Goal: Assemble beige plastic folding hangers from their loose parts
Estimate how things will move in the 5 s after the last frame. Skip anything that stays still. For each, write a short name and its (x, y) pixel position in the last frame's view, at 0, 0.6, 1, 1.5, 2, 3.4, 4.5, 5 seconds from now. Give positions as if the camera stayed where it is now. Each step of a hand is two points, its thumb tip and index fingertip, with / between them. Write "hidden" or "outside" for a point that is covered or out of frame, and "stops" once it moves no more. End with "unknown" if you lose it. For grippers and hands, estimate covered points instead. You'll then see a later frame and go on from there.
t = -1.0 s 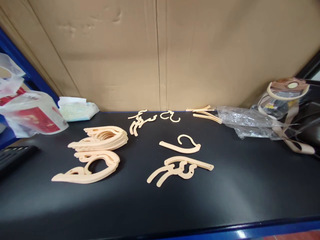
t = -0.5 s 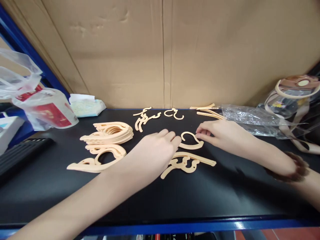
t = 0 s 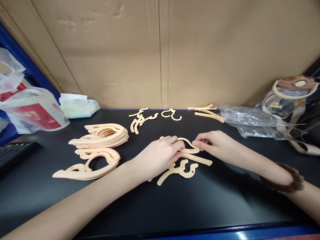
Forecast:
beige hanger arm with hook: (189, 150) (188, 144) (184, 143) (175, 134) (164, 132) (172, 150) (174, 155) (176, 157)
beige curved hanger arm: (193, 157) (193, 157) (193, 157) (193, 157) (187, 156) (201, 146) (203, 149) (204, 151)
left hand: (181, 153)/(180, 154) (176, 146)/(177, 146) (175, 151)/(174, 152) (183, 138)/(182, 135) (170, 125)/(173, 125) (184, 144)/(192, 141) (186, 153)/(194, 146) (188, 156)/(194, 152)
right hand: (193, 142)/(199, 151) (196, 141)/(197, 141) (193, 139)/(196, 141) (189, 151)/(185, 141) (189, 156)/(186, 157) (195, 151)/(208, 153) (198, 154)/(212, 153) (197, 156)/(211, 154)

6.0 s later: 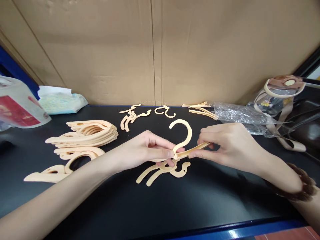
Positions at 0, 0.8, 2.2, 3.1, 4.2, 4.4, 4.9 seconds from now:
beige hanger arm with hook: (170, 156) (173, 125) (204, 130) (198, 135) (189, 140) (189, 141) (186, 140)
beige curved hanger arm: (196, 149) (192, 127) (243, 143) (238, 144) (234, 147) stops
beige notched hanger end piece: (157, 166) (157, 166) (159, 159) (154, 139) (160, 145) (160, 146) (158, 144)
left hand: (177, 155)/(185, 158) (169, 134)/(170, 122) (180, 167)/(164, 160) (175, 150)/(151, 148) (173, 147)/(159, 150) (174, 149)/(166, 137) (171, 146)/(168, 135)
right hand: (189, 154)/(207, 151) (190, 124)/(201, 137) (189, 134)/(184, 128) (187, 143)/(179, 137) (186, 146)/(176, 141) stops

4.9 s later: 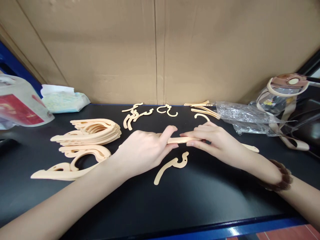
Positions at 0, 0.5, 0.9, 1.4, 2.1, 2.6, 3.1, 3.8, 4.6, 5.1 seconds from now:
beige hanger arm with hook: (190, 139) (188, 124) (189, 124) (188, 124) (172, 138) (165, 157) (160, 160) (130, 125) (135, 128) (130, 126)
beige curved hanger arm: (239, 144) (209, 120) (212, 118) (209, 122) (196, 143) (191, 154) (195, 152) (168, 120) (170, 127) (171, 126)
beige notched hanger end piece: (162, 142) (153, 132) (150, 119) (167, 124) (143, 129) (142, 134) (136, 132) (104, 107) (117, 108) (116, 111)
beige notched hanger end piece: (171, 163) (171, 163) (171, 163) (171, 163) (171, 163) (171, 163) (171, 163) (171, 163) (166, 158) (195, 134)
left hand: (175, 145)/(172, 133) (162, 131)/(159, 132) (151, 124)/(162, 128) (169, 132)/(176, 121) (139, 108)/(148, 115) (128, 97)/(152, 115) (191, 151)/(191, 146) (163, 114)/(157, 123) (166, 125)/(157, 129) (160, 122)/(160, 125)
right hand: (188, 143)/(181, 139) (204, 115)/(205, 108) (198, 120)/(203, 118) (197, 120)/(209, 132) (187, 145)/(185, 141) (183, 159)/(175, 152) (185, 160)/(184, 161) (190, 150)/(187, 140) (182, 161)/(180, 163) (198, 126)/(198, 129)

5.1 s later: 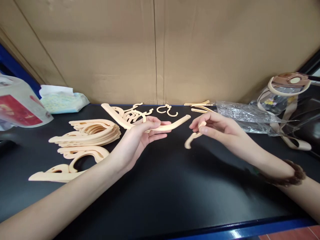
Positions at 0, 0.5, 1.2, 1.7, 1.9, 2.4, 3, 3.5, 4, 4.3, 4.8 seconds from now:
beige hanger arm with hook: (130, 127) (128, 123) (130, 124) (134, 127) (135, 129) (139, 130) (139, 130) (137, 129) (136, 137) (135, 140) (134, 137)
beige curved hanger arm: (171, 127) (171, 131) (173, 132) (173, 135) (174, 136) (175, 140) (175, 141) (175, 141) (170, 143) (167, 145) (167, 139)
beige notched hanger end piece: (115, 112) (119, 108) (122, 109) (125, 113) (127, 115) (130, 115) (126, 114) (120, 114) (103, 141) (103, 155) (106, 154)
beige notched hanger end piece: (195, 135) (200, 124) (204, 129) (203, 130) (203, 131) (202, 135) hidden hidden hidden (201, 146) (208, 138)
left hand: (161, 123)/(161, 126) (155, 125)/(156, 125) (156, 126)/(158, 125) (159, 129)/(161, 129) (160, 130)/(162, 131) (163, 133)/(166, 133) (162, 133)/(164, 132) (161, 133)/(163, 131) (174, 135)/(177, 142) (182, 138)/(178, 155) (174, 129)/(169, 150)
right hand: (199, 127)/(199, 130) (200, 120)/(205, 134) (196, 126)/(192, 128) (193, 132)/(197, 136) (192, 133)/(196, 135) (192, 137)/(194, 139) (192, 139)/(200, 144) (192, 142)/(199, 147) (191, 145)/(199, 149) (191, 151)/(199, 152) (194, 139)/(195, 139)

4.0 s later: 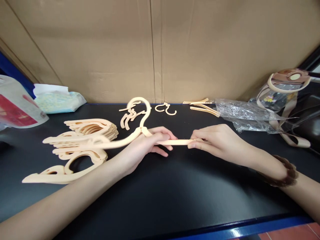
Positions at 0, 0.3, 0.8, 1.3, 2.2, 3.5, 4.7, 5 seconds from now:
beige curved hanger arm: (167, 142) (165, 144) (164, 138) (163, 138) (163, 135) (165, 135) (167, 140) (168, 142)
beige notched hanger end piece: (98, 141) (97, 156) (100, 155) (90, 145) (90, 147) (96, 160) (96, 144) (94, 141)
beige notched hanger end piece: hidden (199, 145) (205, 137) (200, 141) (202, 136) (196, 130) (207, 141) (207, 143)
left hand: (171, 133)/(174, 141) (180, 137)/(176, 154) (172, 128)/(166, 149) (170, 128)/(159, 147) (169, 128)/(159, 146) (170, 126)/(164, 145) (171, 129)/(161, 150) (172, 130)/(162, 151)
right hand: (190, 144)/(198, 148) (189, 150)/(197, 151) (192, 138)/(193, 138) (188, 141)/(184, 141) (186, 142)/(193, 142) (186, 139)/(192, 131) (188, 148)/(199, 145) (190, 147)/(201, 148)

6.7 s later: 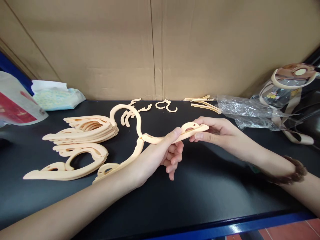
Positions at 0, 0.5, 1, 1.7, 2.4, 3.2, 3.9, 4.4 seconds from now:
beige hanger arm with hook: (138, 150) (187, 136) (187, 162) (183, 147) (182, 162) (186, 162) hidden hidden
beige curved hanger arm: (167, 139) (211, 127) (199, 145) (197, 127) (186, 137) (188, 137) hidden hidden
beige notched hanger end piece: (107, 171) (179, 118) (173, 136) (169, 126) (165, 155) (167, 157) hidden hidden
beige notched hanger end piece: (193, 127) (212, 107) (188, 124) (182, 111) (168, 133) hidden hidden hidden
left hand: (182, 125)/(182, 153) (185, 130)/(187, 146) (206, 174)/(200, 167) (194, 156)/(153, 90) (183, 169)/(184, 131) (186, 174)/(188, 130) unknown
right hand: (193, 136)/(189, 136) (215, 97)/(210, 111) (189, 138)/(190, 141) (194, 156)/(180, 147) (192, 159)/(188, 158) (189, 154)/(171, 146) (186, 148)/(172, 146) (185, 149)/(174, 150)

